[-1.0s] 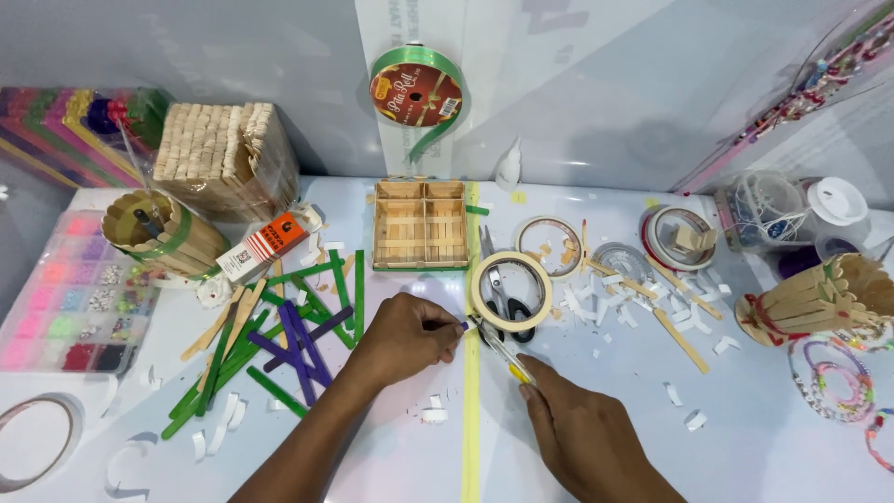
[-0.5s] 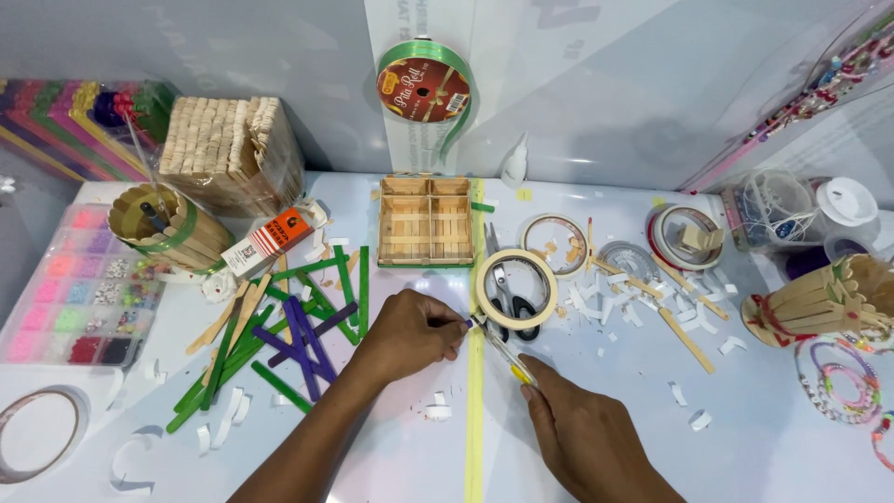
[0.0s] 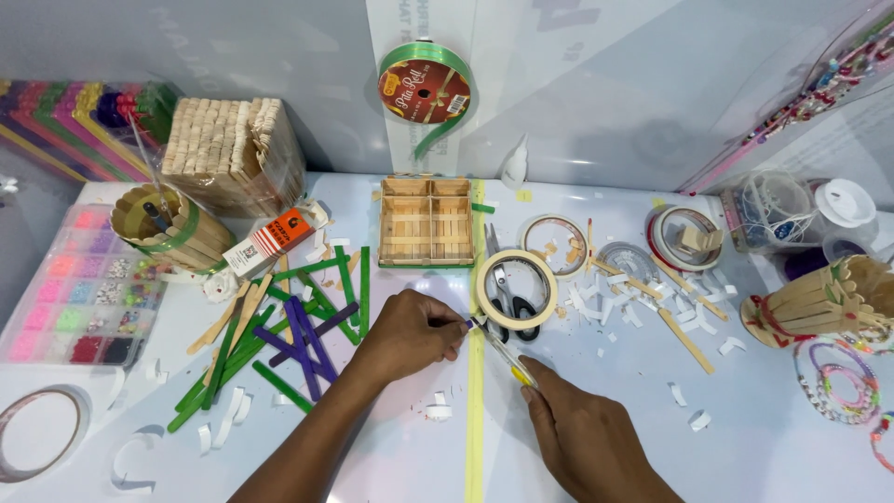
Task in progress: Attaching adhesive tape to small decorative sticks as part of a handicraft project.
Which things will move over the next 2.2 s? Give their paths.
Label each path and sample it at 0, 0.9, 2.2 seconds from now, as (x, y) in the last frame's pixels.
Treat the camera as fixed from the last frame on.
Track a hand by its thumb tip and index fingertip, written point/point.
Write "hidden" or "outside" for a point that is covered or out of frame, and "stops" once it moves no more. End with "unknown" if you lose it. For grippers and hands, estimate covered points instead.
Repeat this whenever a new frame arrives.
clear utility knife with yellow slider: (508, 356) (501, 355) (583, 335)
small purple craft stick piece: (465, 324) (467, 320) (438, 303)
left hand: (461, 327)/(467, 338) (462, 325)/(472, 323) (438, 306)/(442, 306)
right hand: (532, 397)/(526, 358) (520, 391)/(518, 351) (610, 365)/(574, 339)

